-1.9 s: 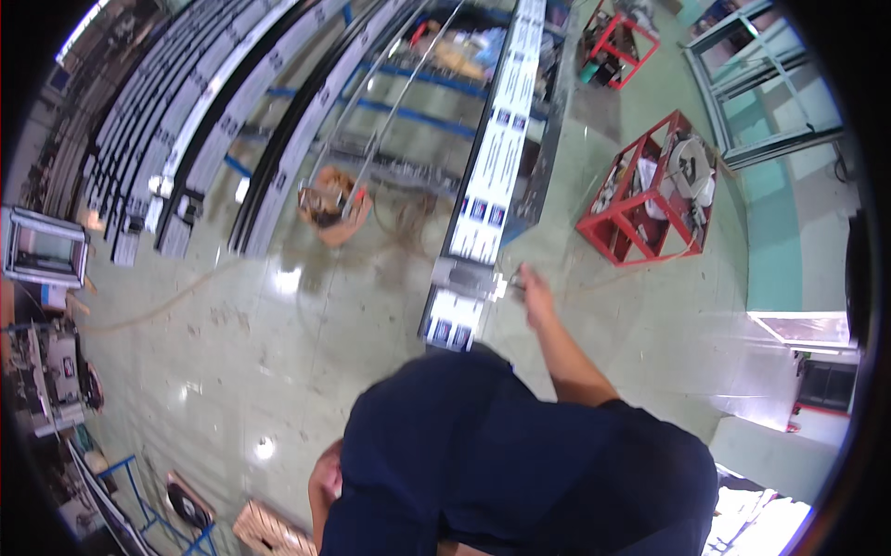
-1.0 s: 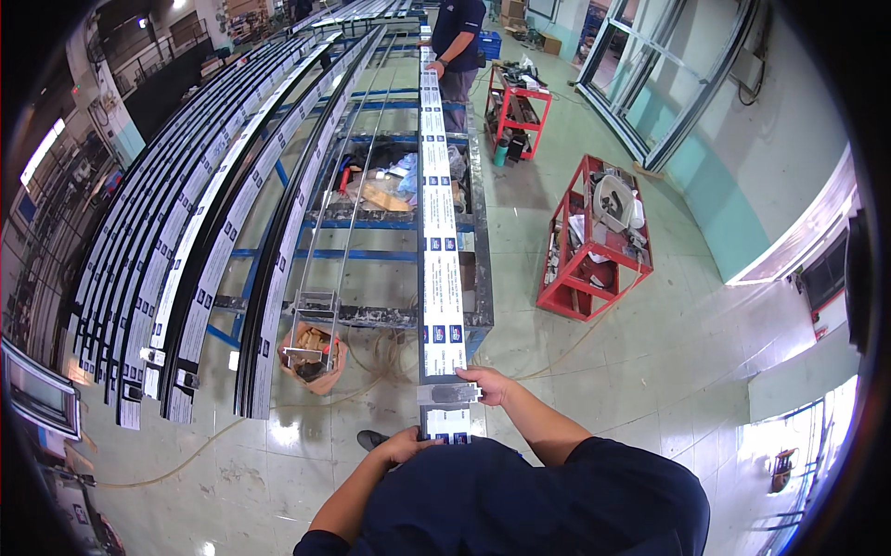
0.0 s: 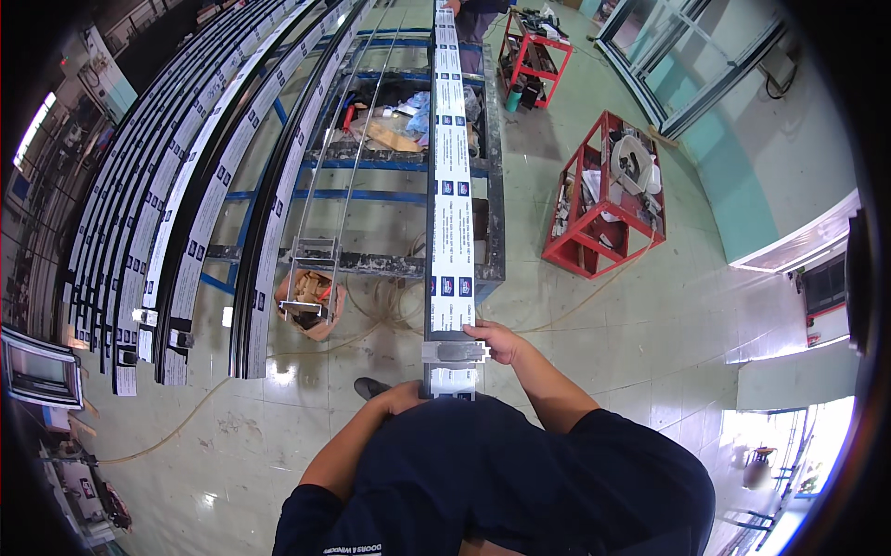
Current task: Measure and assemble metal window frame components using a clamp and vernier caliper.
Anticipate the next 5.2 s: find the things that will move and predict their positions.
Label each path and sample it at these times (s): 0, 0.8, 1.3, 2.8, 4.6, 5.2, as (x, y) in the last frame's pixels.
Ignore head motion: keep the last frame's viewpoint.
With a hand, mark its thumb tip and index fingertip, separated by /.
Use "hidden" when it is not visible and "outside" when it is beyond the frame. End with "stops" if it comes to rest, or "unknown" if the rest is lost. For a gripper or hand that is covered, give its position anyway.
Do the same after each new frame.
long aluminium profile with white film: (451, 174) (438, 172) (436, 165) (578, 156) hidden hidden
left hand: (440, 403)/(434, 395) (416, 393)/(388, 381) (430, 406)/(381, 389) (494, 427)/(473, 411) (433, 383)/(420, 383) (386, 401)/(374, 417)
right hand: (467, 328)/(459, 327) (462, 290)/(441, 299) (498, 274)/(443, 284) (603, 383)/(574, 375) (541, 336)/(522, 340) (516, 404)/(522, 408)

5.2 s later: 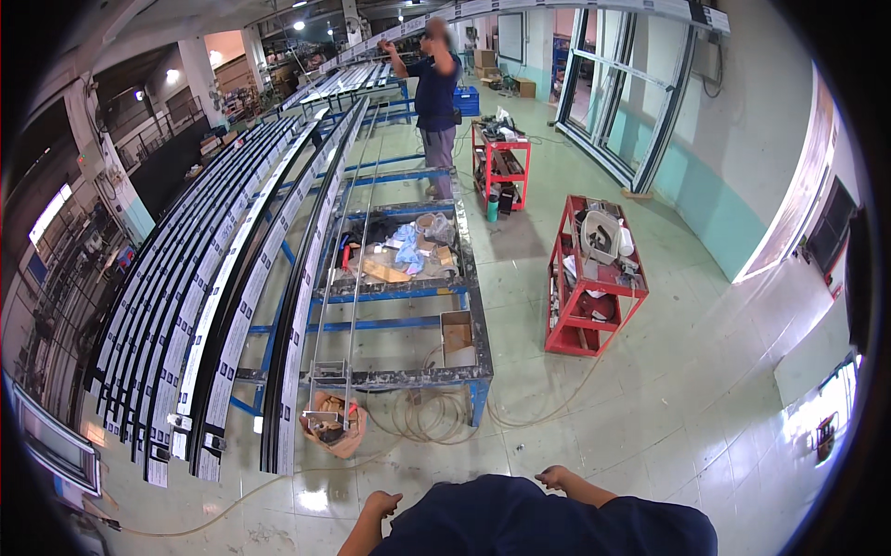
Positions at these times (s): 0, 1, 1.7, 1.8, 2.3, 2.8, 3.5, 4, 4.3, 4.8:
long aluminium profile with white film: (480, 8) (480, 8) (480, 8) (480, 8) (480, 8) (480, 8) (480, 8) (542, 31) (563, 110) (403, 278)
left hand: (405, 493)/(397, 509) (397, 513)/(384, 526) (375, 493)/(367, 499) (337, 478)/(328, 481) (179, 335)/(144, 316) (157, 208)/(115, 185) unknown
right hand: (531, 480)/(541, 484) (517, 474)/(522, 475) (506, 461)/(509, 465) (501, 460)/(506, 462) (491, 449)/(492, 450) (505, 443)/(504, 445) (585, 163)/(563, 107) (711, 107)/(664, 66) (624, 171)/(564, 152) (415, 394)/(410, 379)

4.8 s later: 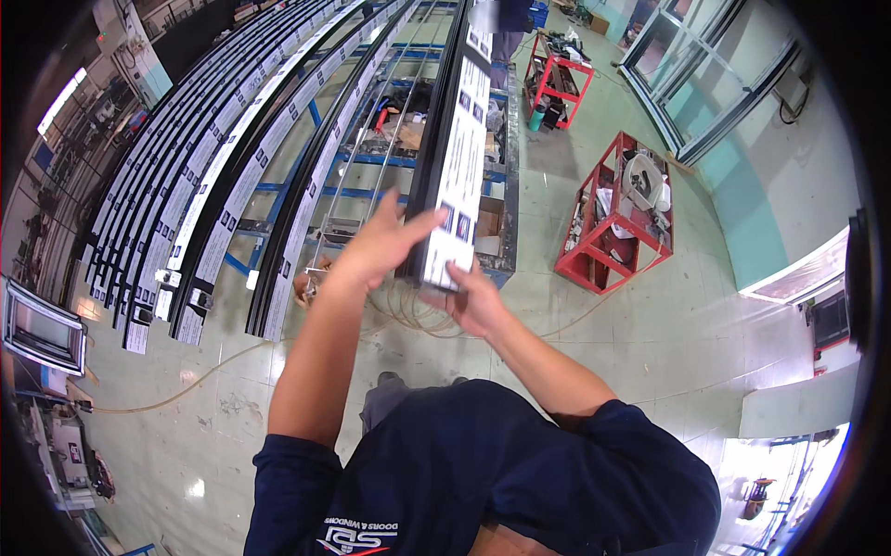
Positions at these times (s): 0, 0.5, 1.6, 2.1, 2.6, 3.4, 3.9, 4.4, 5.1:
long aluminium profile with white film: (457, 139) (426, 161) (424, 180) (439, 191) (429, 132) stops
left hand: (439, 210)/(405, 199) (388, 312)/(385, 301) (404, 394)/(402, 387) (404, 399)/(408, 390) (380, 464)/(370, 460) (653, 292)/(644, 284) (665, 206)/(654, 192) (649, 189)/(641, 180) (671, 152)/(664, 152)
right hand: (452, 260)/(446, 244) (394, 339)/(409, 323) (404, 416)/(430, 393) (407, 423)/(433, 394) (533, 500)/(530, 496) (653, 465)/(648, 469) (704, 406)/(700, 409) (743, 251)/(741, 255) (707, 180)/(706, 185)

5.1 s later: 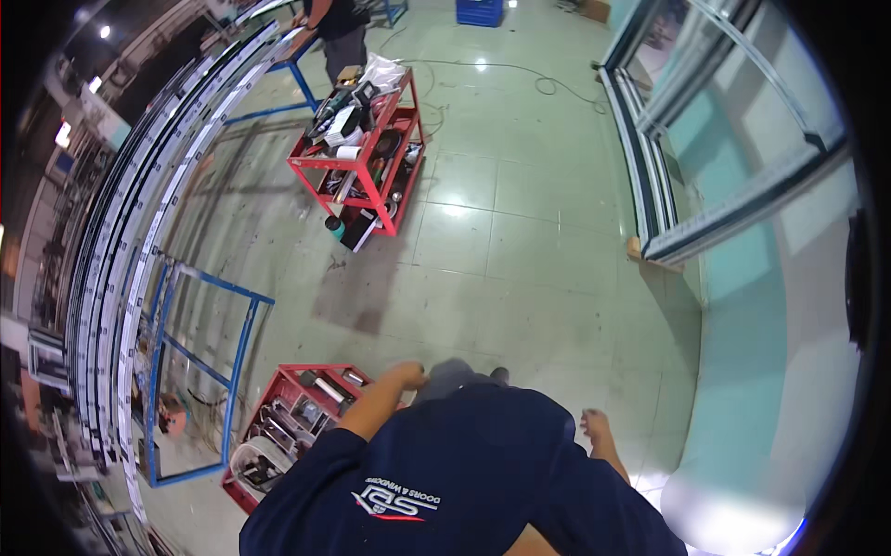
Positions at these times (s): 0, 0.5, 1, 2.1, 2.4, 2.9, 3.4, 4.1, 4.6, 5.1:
teal cordless drill: (334, 106) (334, 106) (334, 106) (334, 106) (334, 106) (334, 106) (372, 95) (365, 83) (362, 83) (346, 88)
short aluminium profile offcut: (344, 125) (344, 125) (344, 125) (344, 116) (362, 117) (359, 115) (359, 115) (343, 92) (337, 78) (317, 45)
small dark labelled profile piece: hidden hidden hidden (325, 119) (326, 119) (346, 88) hidden hidden hidden hidden
left hand: (426, 380)/(423, 369) (421, 309)/(415, 313) (422, 127)/(417, 129) (338, 122)/(325, 129) (350, 121)/(347, 127) (321, 130)/(312, 141) (320, 132)/(310, 141) (364, 116)/(350, 123) (369, 118)/(356, 133) (333, 117)/(324, 133)
right hand: (575, 413)/(575, 415) (556, 225)/(558, 226) (561, 140)/(550, 139) (345, 92)/(337, 94) (335, 115)/(330, 116) (352, 91)/(351, 87) (353, 100)/(351, 101) (348, 84)/(353, 92) stops

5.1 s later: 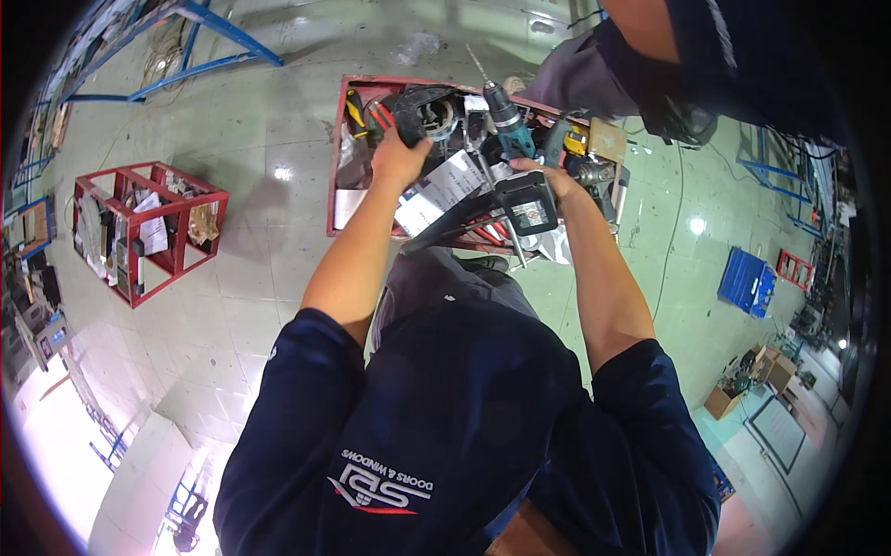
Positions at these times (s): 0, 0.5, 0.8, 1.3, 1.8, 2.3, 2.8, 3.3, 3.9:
large black clamp: (414, 122) (413, 101) (416, 84) (407, 39) (471, 53) (174, 198) (744, 385) (743, 360) (784, 331)
teal cordless drill: (515, 150) (521, 151) (524, 146) (521, 147) (499, 154) (501, 162) (516, 173) (532, 185) (532, 185)
left hand: (428, 142)/(395, 130) (387, 84)/(396, 92) (386, 52)/(399, 60) (369, 0)/(386, 1) (422, 44)/(421, 52) (35, 267)/(94, 138) (701, 319)/(698, 288) (752, 347)/(744, 345) (595, 146)/(599, 116)
right hand: (513, 163)/(510, 179) (518, 167)/(512, 178) (521, 167)/(513, 178) (517, 165)/(513, 177) (490, 177)/(501, 187) (477, 196)/(509, 195) (651, 341)/(646, 312) (699, 353)/(689, 348) (739, 339)/(735, 349)

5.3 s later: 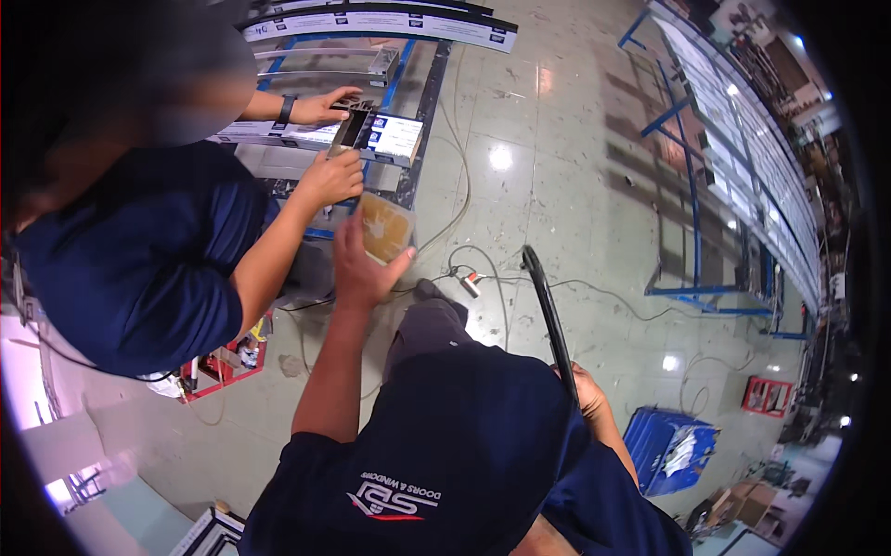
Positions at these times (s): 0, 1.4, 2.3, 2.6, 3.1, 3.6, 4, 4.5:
large black clamp: (551, 327) (430, 30) (371, 348) (398, 360) (397, 338) (430, 345) (400, 343) (417, 331)
tan square block: (384, 228) (357, 62) (350, 116) (352, 117) (348, 99) (427, 87) (427, 88) (388, 94)
left hand: (409, 255)/(362, 208) (454, 93)/(413, 70) (414, 357)/(416, 355) (430, 363)/(435, 358) (427, 342)/(431, 338) (451, 347)/(458, 346) (431, 346)/(439, 346) (437, 326)/(448, 335)
right hand: (554, 370)/(550, 378) (457, 56)/(468, 68) (384, 118)/(327, 99) (379, 117)/(326, 106) (378, 104)/(329, 88) (447, 93)/(412, 71) (450, 98)/(413, 70) (395, 104)/(369, 91)

